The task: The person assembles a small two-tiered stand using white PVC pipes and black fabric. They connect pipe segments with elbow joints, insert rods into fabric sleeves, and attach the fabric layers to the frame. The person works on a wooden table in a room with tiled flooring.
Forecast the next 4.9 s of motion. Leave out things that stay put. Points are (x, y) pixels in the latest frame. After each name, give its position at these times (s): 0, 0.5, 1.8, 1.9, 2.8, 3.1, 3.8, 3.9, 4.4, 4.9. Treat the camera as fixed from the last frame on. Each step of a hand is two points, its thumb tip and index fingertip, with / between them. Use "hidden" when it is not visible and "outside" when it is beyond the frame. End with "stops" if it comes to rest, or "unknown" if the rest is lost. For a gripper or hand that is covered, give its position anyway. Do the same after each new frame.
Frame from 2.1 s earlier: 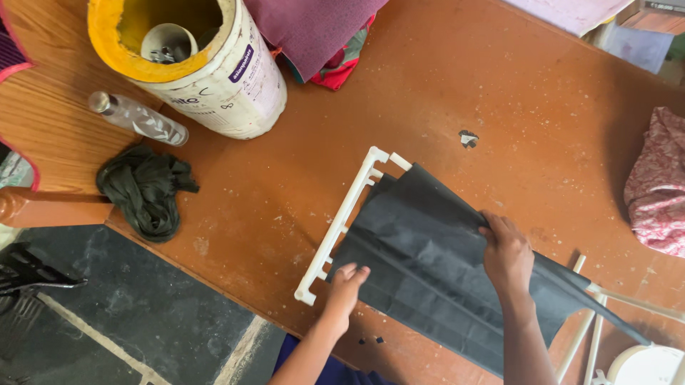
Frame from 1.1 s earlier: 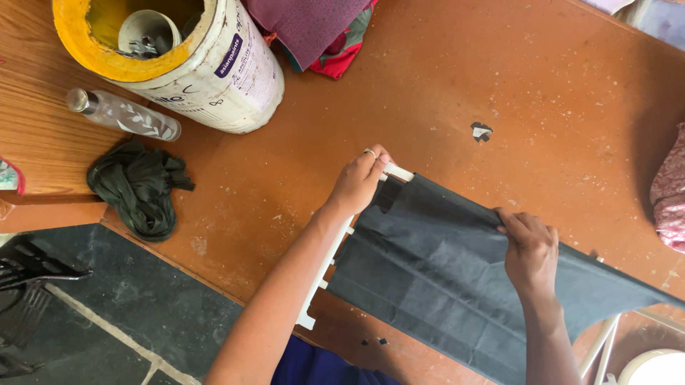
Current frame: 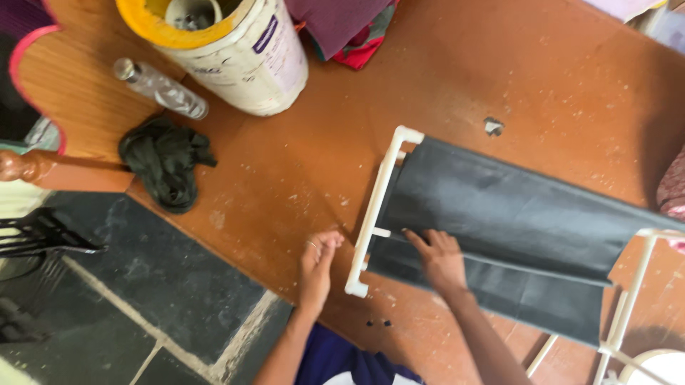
black fabric stand with white pipe frame: (498, 235) (502, 236) (510, 240) (512, 242) (517, 252) (522, 265) (499, 259) (500, 261) (505, 258) (509, 258)
left hand: (331, 239)/(340, 234) (355, 256)/(369, 259) (345, 248)/(357, 252) (345, 247)/(357, 250) (342, 240)/(356, 246) (340, 237)/(355, 242) (362, 273)/(371, 273) (369, 268)/(377, 274) (361, 261)/(376, 269) (313, 229)/(329, 224)
right hand: (427, 250)/(408, 230) (439, 291)/(410, 273) (415, 298)/(403, 279) (412, 296)/(403, 281) (404, 289)/(402, 284) (401, 292)/(396, 282) (399, 292)/(383, 276) (397, 296)/(380, 277) (417, 323)/(409, 313) (437, 301)/(434, 302)

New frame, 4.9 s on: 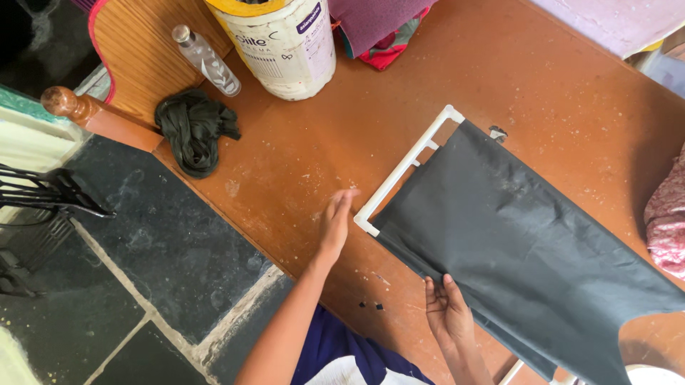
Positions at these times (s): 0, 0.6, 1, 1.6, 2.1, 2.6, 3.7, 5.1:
black fabric stand with white pipe frame: (516, 244) (509, 245) (513, 244) (501, 241) (454, 237) (460, 254) stops
left hand: (345, 194)/(357, 194) (356, 196)/(369, 214) (363, 200)/(371, 218) (367, 234)/(338, 216) (392, 276)/(390, 277) outside outside outside
right hand: (447, 279)/(444, 279) (440, 280)/(436, 280) (436, 272)/(431, 273) (533, 334)/(523, 331) (446, 351)/(427, 343) outside outside outside

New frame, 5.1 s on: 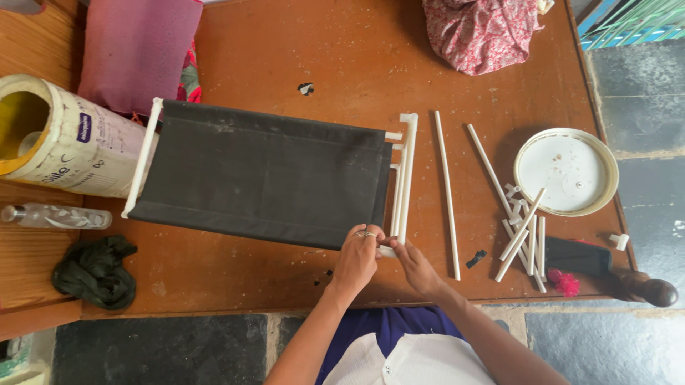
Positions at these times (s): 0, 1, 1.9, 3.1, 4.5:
black fabric stand with white pipe frame: (268, 174) (265, 172) (268, 144) (315, 125) (314, 127)
left hand: (372, 247)/(382, 239) (346, 241)/(361, 247) (273, 251)/(254, 250) (304, 270)/(308, 270) (303, 269)/(306, 267)
right hand: (396, 244)/(383, 245) (390, 203)/(385, 222) (392, 222)/(387, 203) (321, 256)/(325, 267) (321, 259)/(330, 264)

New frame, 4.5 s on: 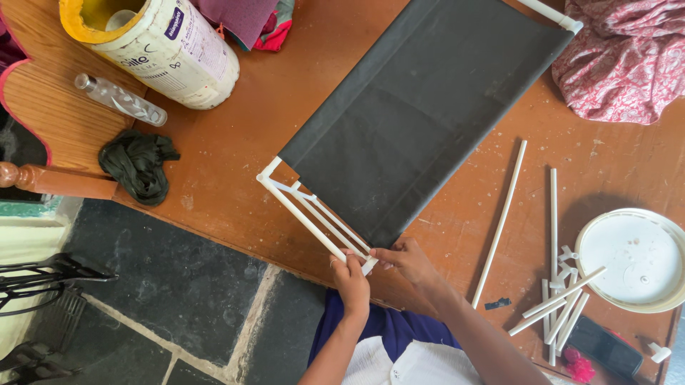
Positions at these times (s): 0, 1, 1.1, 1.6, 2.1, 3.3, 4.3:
black fabric stand with white pipe frame: (417, 115) (423, 111) (422, 111) (419, 108) (412, 106) (392, 162) (412, 162)
left hand: (350, 252)/(353, 251) (332, 224)/(348, 229) (332, 224)/(349, 228) (335, 215)/(354, 223) (323, 193)/(312, 196) (359, 305)/(361, 273) (460, 239)/(469, 225)
right hand: (373, 251)/(378, 259) (406, 202)/(403, 226) (404, 201)/(404, 224) (401, 199)/(398, 223) (374, 225)/(370, 233) (414, 288)/(452, 282) (534, 344)/(534, 343)

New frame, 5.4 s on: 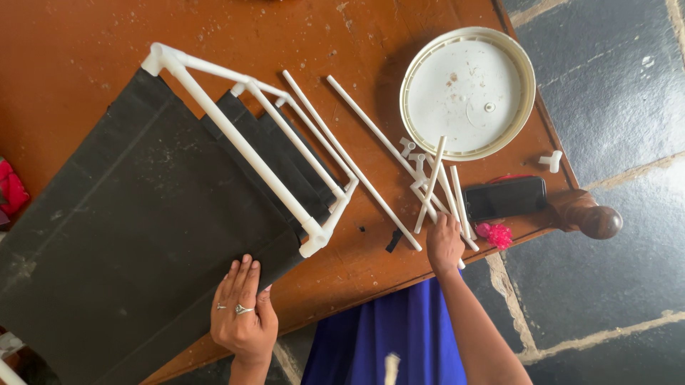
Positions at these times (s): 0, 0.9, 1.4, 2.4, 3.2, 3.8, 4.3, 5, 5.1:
black fabric stand with white pipe frame: (139, 241) (146, 230) (138, 227) (128, 241) outside outside outside outside (7, 364)
bunch of short white pipes: (447, 198) (454, 189) (478, 207) (475, 224) outside outside (228, 380) (236, 353) (246, 344)
short white pipe: hidden hidden hidden hidden hidden outside (263, 354) (277, 331) (274, 330)
left hand: (263, 278)/(255, 263) (263, 274)/(253, 260) (262, 271)/(254, 258) (257, 264)/(255, 252) outside outside outside (204, 354)/(209, 356) (213, 339)/(214, 341)
right hand: (435, 225)/(438, 217) (447, 194)/(461, 194) (466, 205)/(469, 202) (458, 220)/(452, 220) outside outside (219, 383)/(260, 380) (212, 381)/(247, 354) (214, 368)/(246, 353)

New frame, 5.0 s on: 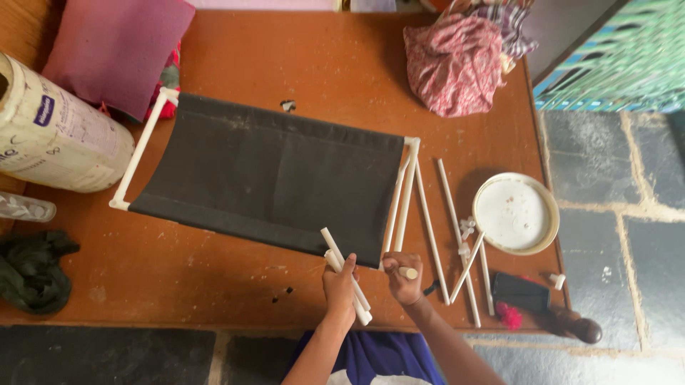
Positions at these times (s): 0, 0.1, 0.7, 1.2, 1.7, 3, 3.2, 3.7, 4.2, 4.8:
black fabric stand with white pipe frame: (273, 180) (270, 186) (316, 147) (298, 149) (300, 145) (295, 149) (297, 151) (301, 147) (289, 153) (290, 151)
bunch of short white pipes: (347, 280) (350, 282) (260, 247) (281, 271) (334, 263) (328, 276) (327, 278) (324, 271) (216, 313) (334, 231)
short white pipe: (400, 271) (395, 271) (295, 263) (238, 272) (229, 275) (229, 275) (229, 275) (236, 257) (119, 193) (115, 194)
short white pipe: hidden hidden hidden hidden (434, 233) (401, 238) (400, 237) (398, 229) (255, 278) (243, 286)
left hand: (353, 257)/(350, 263) (356, 254)/(351, 258) (274, 226)/(268, 231) (285, 264)/(294, 244) (360, 249)/(362, 245) (347, 261)/(346, 250) (348, 262)/(346, 248) (334, 259)/(305, 242) (191, 290)/(202, 290) (305, 201)/(320, 200)
right hand: (384, 260)/(386, 269) (382, 257)/(384, 269) (413, 247)/(421, 233) (388, 250)/(391, 244) (451, 204)/(441, 209) (390, 228)/(397, 247) (389, 225)/(395, 244) (382, 210)/(377, 216) (323, 274)/(311, 265) (404, 248)/(397, 246)

